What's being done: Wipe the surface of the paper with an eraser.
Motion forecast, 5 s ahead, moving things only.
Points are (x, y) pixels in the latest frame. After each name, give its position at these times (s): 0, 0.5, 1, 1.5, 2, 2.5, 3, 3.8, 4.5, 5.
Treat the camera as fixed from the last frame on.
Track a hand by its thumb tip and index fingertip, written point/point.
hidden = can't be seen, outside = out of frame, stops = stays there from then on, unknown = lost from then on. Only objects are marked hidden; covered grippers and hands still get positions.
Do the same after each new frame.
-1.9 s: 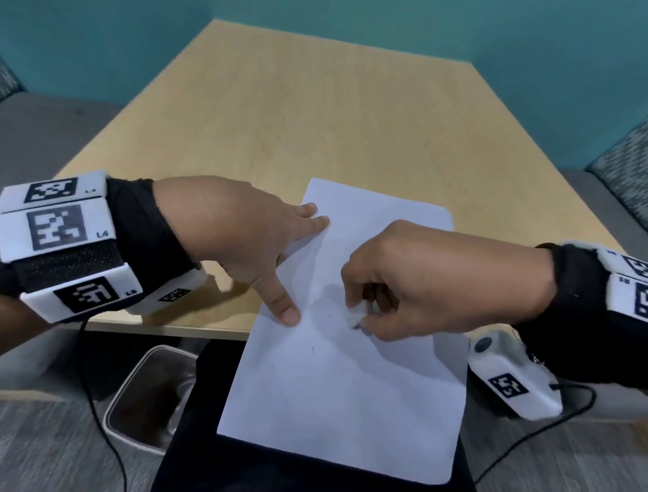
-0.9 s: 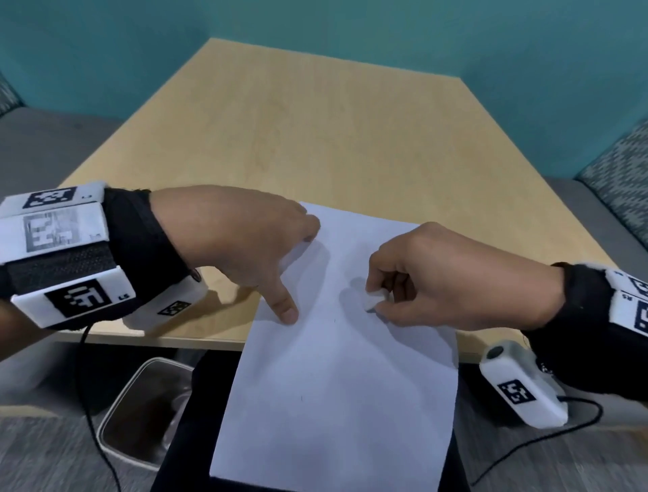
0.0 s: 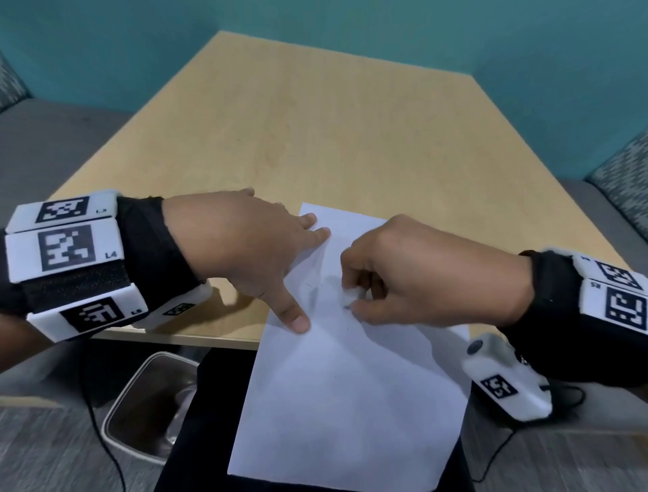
white sheet of paper: (354, 339) (356, 340) (368, 340) (368, 338) (374, 339) (390, 333) (389, 335) (388, 334) (363, 270) (351, 268)
small white eraser: (351, 296) (369, 276) (373, 266) (355, 253) (392, 259) (366, 218) (362, 220) (349, 245) (425, 313) (431, 297)
left hand: (308, 329)/(327, 225) (312, 331)/(325, 229) (311, 308)/(311, 227) (314, 308)/(318, 222) (319, 311)/(299, 249) (321, 297)/(321, 214) (319, 297)/(321, 213) (318, 297)/(323, 212) (308, 233)/(321, 188) (339, 340)/(358, 245)
right hand: (355, 301)/(359, 294) (367, 284)/(372, 275) (374, 273)/(374, 263) (356, 259)/(355, 251) (389, 263)/(390, 252) (367, 224)/(370, 217) (366, 227)/(366, 219) (358, 248)/(357, 245) (425, 322)/(425, 311) (424, 304)/(432, 294)

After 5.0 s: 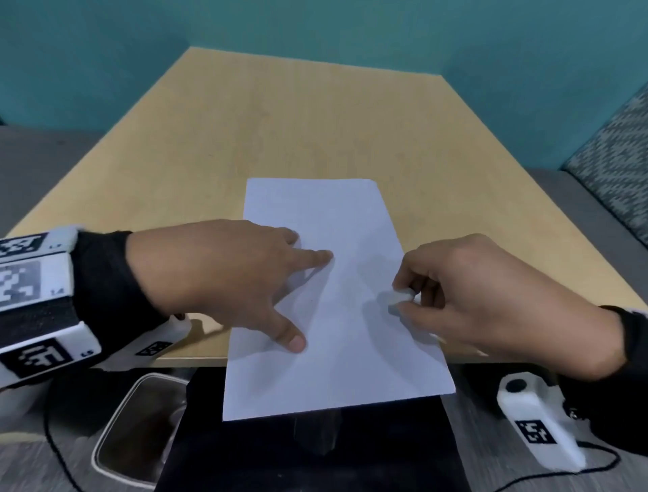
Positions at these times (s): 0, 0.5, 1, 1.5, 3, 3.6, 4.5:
white sheet of paper: (323, 276) (318, 275) (317, 274) (316, 275) (316, 278) (317, 283) (319, 294)
small white eraser: (402, 298) (362, 312) (367, 305) (365, 291) (344, 303) (364, 290) (348, 294)
left hand: (313, 349)/(331, 252) (313, 355)/(344, 254) (309, 354)/(330, 244) (314, 354)/(330, 239) (311, 358)/(320, 236) (306, 353)/(306, 247) (290, 346)/(308, 231)
right hand: (396, 306)/(403, 295) (363, 319)/(371, 315) (366, 313)/(373, 307) (369, 299)/(372, 295) (348, 307)/(354, 306) (367, 297)/(374, 291) (354, 298)/(358, 295)

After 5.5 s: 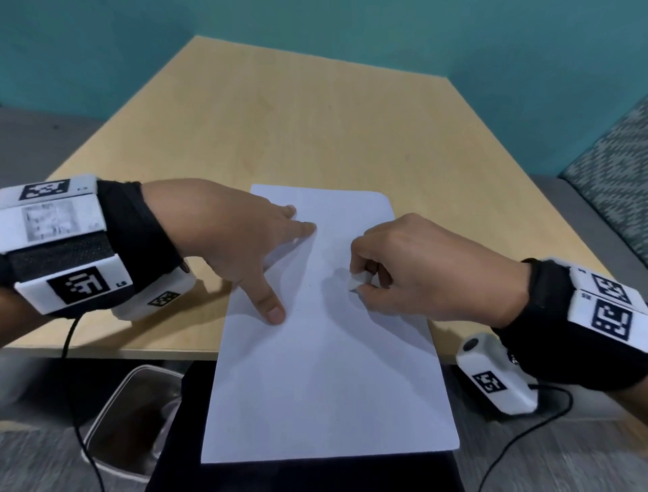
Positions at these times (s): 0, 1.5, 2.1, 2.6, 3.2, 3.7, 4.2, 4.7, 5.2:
white sheet of paper: (326, 298) (323, 306) (328, 327) (327, 327) (327, 328) (328, 327) (326, 328) stops
small white eraser: (359, 281) (373, 281) (352, 301) (355, 265) (346, 268) (341, 259) (344, 252) (334, 255) (339, 245)
left hand: (280, 323)/(311, 221) (286, 316)/(315, 228) (280, 323)/(310, 222) (280, 326)/(311, 222) (283, 323)/(304, 218) (283, 330)/(293, 223) (280, 333)/(287, 238) (268, 311)/(289, 211) (281, 316)/(298, 222)
right hand: (359, 290)/(365, 282) (375, 287)/(379, 283) (355, 304)/(361, 302) (354, 271)/(361, 268) (345, 275)/(350, 270) (345, 264)/(346, 259) (343, 258)/(345, 250) (336, 256)/(338, 251) (340, 249)/(346, 246)

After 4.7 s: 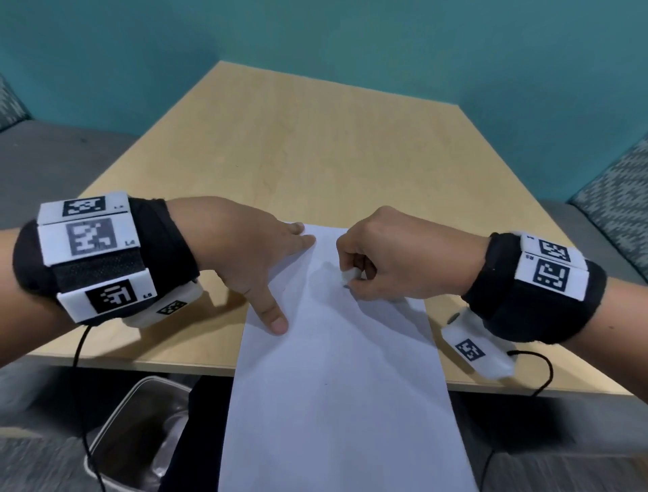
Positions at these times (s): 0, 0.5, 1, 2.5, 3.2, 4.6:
white sheet of paper: (340, 350) (337, 349) (337, 349) (359, 322) (357, 320) (346, 307)
small white eraser: (350, 276) (356, 267) (344, 268) (355, 222) (344, 228) (427, 293)
left hand: (285, 329)/(307, 231) (299, 335)/(315, 242) (300, 332)/(317, 233) (308, 306)/(314, 221) (305, 307)/(321, 215) (297, 287)/(324, 212)
right hand: (353, 277)/(355, 272) (357, 271)/(363, 268) (349, 271)/(353, 270) (357, 225)/(355, 218) (349, 230)/(345, 224) (432, 300)/(420, 286)

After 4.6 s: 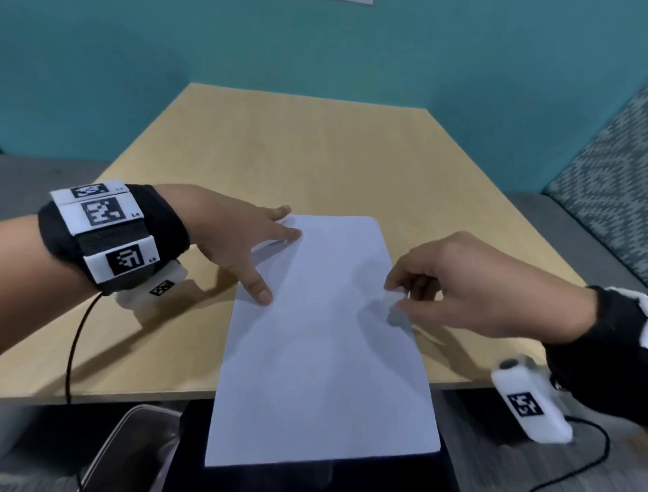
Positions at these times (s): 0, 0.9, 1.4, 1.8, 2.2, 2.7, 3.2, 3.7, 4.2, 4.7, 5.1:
white sheet of paper: (324, 318) (311, 304) (310, 303) (311, 303) (312, 326) (312, 329) (312, 329) (313, 333) (312, 333) (311, 332) (309, 343)
small white eraser: (397, 297) (386, 356) (361, 350) (363, 345) (379, 339) (359, 366) (363, 344) (361, 320) (350, 331) (360, 348) (374, 331)
left hand: (272, 303)/(297, 225) (318, 370)/(325, 265) (318, 377)/(325, 265) (320, 377)/(326, 267) (318, 380)/(327, 280) (311, 381)/(322, 261) (313, 380)/(317, 257) (297, 382)/(325, 262) (294, 382)/(325, 263) (298, 382)/(324, 262) (296, 363)/(306, 262)
right hand: (402, 304)/(390, 291) (387, 365)/(388, 356) (367, 355)/(368, 353) (368, 349)/(368, 346) (380, 348)/(380, 340) (364, 372)/(365, 366) (366, 350)/(369, 346) (364, 326)/(360, 316) (354, 338)/(349, 332) (363, 353)/(363, 346) (377, 338)/(377, 331)

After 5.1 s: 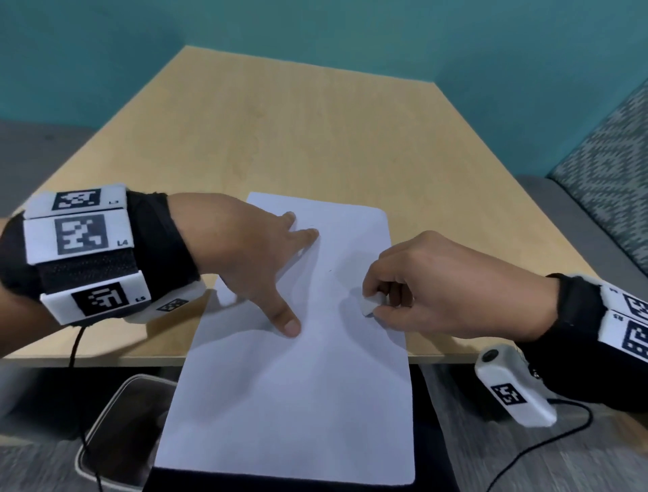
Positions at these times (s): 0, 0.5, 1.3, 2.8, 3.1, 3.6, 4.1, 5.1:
white sheet of paper: (306, 314) (305, 313) (305, 314) (309, 335) stops
small white eraser: (373, 302) (347, 305) (357, 315) (346, 290) (342, 306) (368, 287) (343, 279) (359, 245)
left hand: (293, 333)/(304, 234) (300, 335)/(315, 226) (304, 333)/(315, 226) (292, 332)/(313, 232) (286, 336)/(297, 215) (303, 336)/(280, 263) (306, 332)/(317, 229) (305, 332)/(311, 224)
right hand: (375, 310)/(375, 303) (350, 309)/(345, 303) (358, 320)/(352, 306) (347, 292)/(344, 283) (343, 311)/(338, 297) (366, 294)/(368, 282) (344, 282)/(343, 271) (357, 250)/(359, 238)

